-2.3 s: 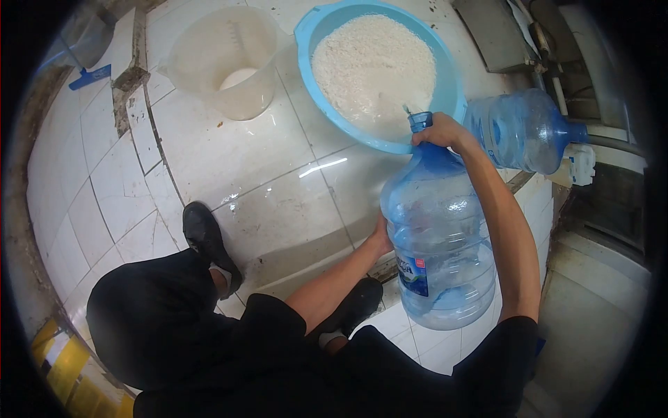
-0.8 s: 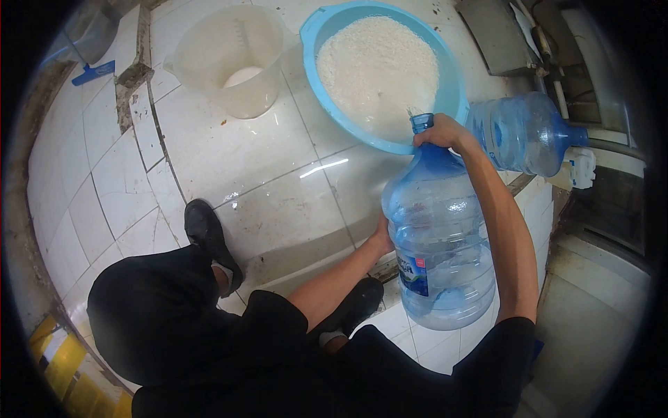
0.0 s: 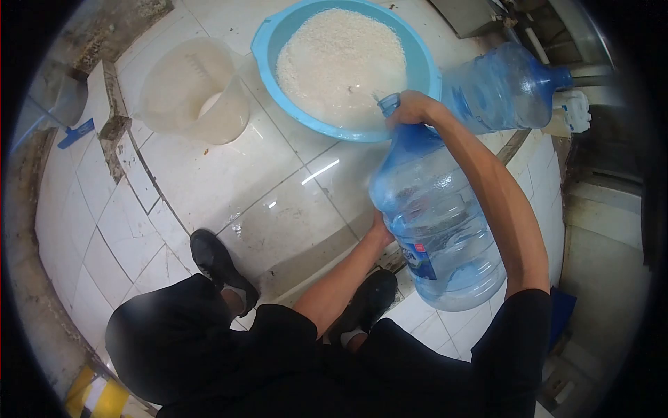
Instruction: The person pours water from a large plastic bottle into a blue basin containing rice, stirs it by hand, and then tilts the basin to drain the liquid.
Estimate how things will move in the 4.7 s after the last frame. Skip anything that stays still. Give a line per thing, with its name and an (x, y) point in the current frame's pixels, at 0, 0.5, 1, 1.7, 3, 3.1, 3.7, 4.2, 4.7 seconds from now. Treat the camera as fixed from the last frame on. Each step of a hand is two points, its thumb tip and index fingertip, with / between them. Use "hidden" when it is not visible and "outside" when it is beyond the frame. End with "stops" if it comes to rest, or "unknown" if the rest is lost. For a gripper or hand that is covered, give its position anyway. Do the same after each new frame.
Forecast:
large blue plastic water bottle with label: (436, 216) (435, 217) (435, 217) (432, 217) (431, 217) (431, 217) (432, 217) (466, 235) (493, 305)
left hand: (385, 186)/(412, 186) (386, 189)/(413, 188) (387, 188)/(413, 188) (385, 189)/(412, 188) (386, 188)/(413, 187) (387, 188)/(414, 188) (388, 189)/(414, 187) (411, 203)/(435, 199) (508, 293)/(511, 259)

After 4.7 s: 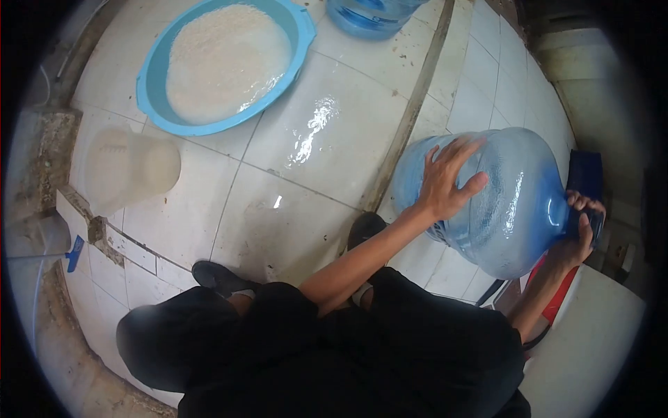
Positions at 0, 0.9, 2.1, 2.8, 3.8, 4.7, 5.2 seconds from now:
large blue plastic water bottle with label: (491, 199) (487, 178) stops
blue plastic basin of rice: (227, 63) (222, 61) (253, 129) stops
left hand: (486, 178)/(476, 136) (283, 106)/(251, 121) (238, 77)/(223, 81) (216, 93)/(196, 103) (216, 79)/(212, 85) (168, 96)/(175, 89) (289, 54)/(272, 58)
right hand: (581, 222)/(587, 202) (584, 295)/(598, 262) (331, 94)/(333, 67) stops

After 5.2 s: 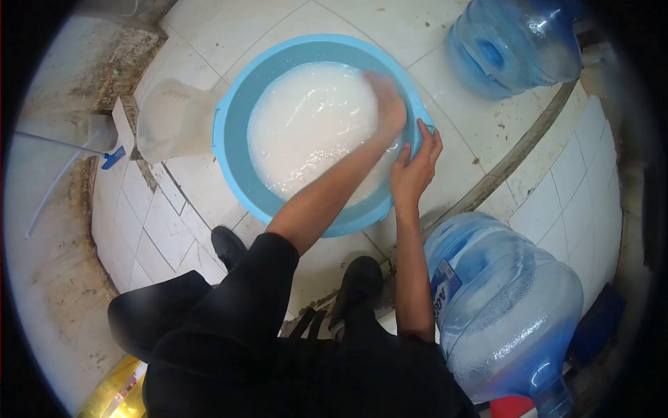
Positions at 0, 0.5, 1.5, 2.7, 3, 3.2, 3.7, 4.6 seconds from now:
left hand: (387, 80)/(370, 74) (342, 140)/(344, 127) (340, 172)/(347, 141) (365, 181)/(377, 147) (354, 124)/(351, 115) (348, 118)/(336, 107) (300, 146)/(263, 141) (278, 116)/(280, 123)

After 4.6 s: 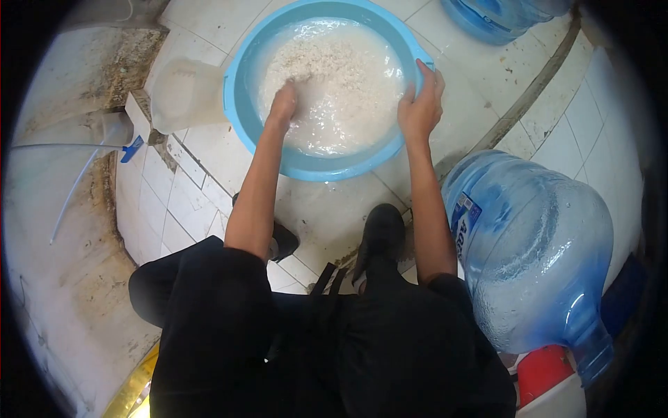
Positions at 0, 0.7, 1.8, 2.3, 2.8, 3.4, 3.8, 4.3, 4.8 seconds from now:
left hand: (283, 75)/(288, 85) (304, 87)/(323, 68) (402, 67)/(392, 63) (338, 156)/(355, 134) (347, 77)/(340, 77) (305, 64)/(275, 51) (304, 43)/(317, 49) (330, 92)/(314, 70) (308, 71)/(320, 84)

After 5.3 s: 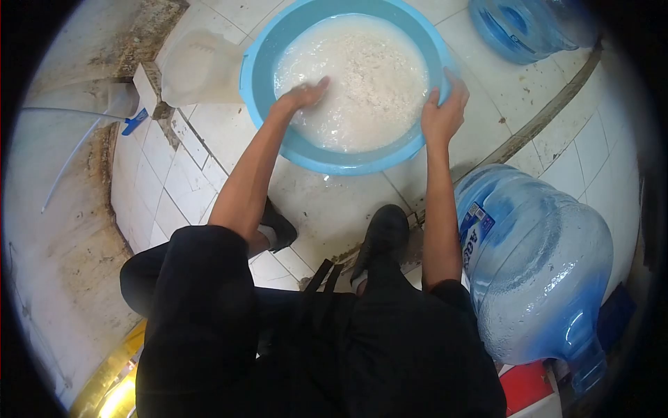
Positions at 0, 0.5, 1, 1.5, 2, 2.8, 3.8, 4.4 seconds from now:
left hand: (333, 81)/(308, 81) (315, 68)/(343, 73) (417, 72)/(393, 42) (409, 103)/(405, 97) (323, 141)/(360, 114) (370, 126)/(380, 79) (346, 148)/(364, 115) (345, 72)/(343, 70)

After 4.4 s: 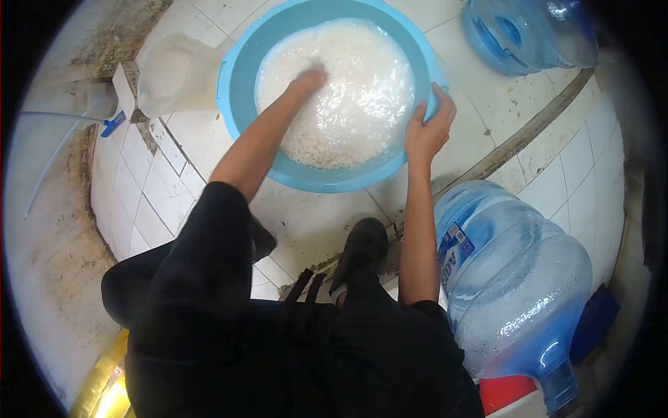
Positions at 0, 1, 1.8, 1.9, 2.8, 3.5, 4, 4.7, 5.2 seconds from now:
left hand: (328, 76)/(325, 74) (314, 75)/(344, 80) (321, 102)/(352, 106) (314, 89)/(346, 85) (338, 124)/(349, 102) (384, 55)/(365, 45) (313, 121)/(344, 84) (348, 112)/(343, 96) (361, 75)/(351, 50)

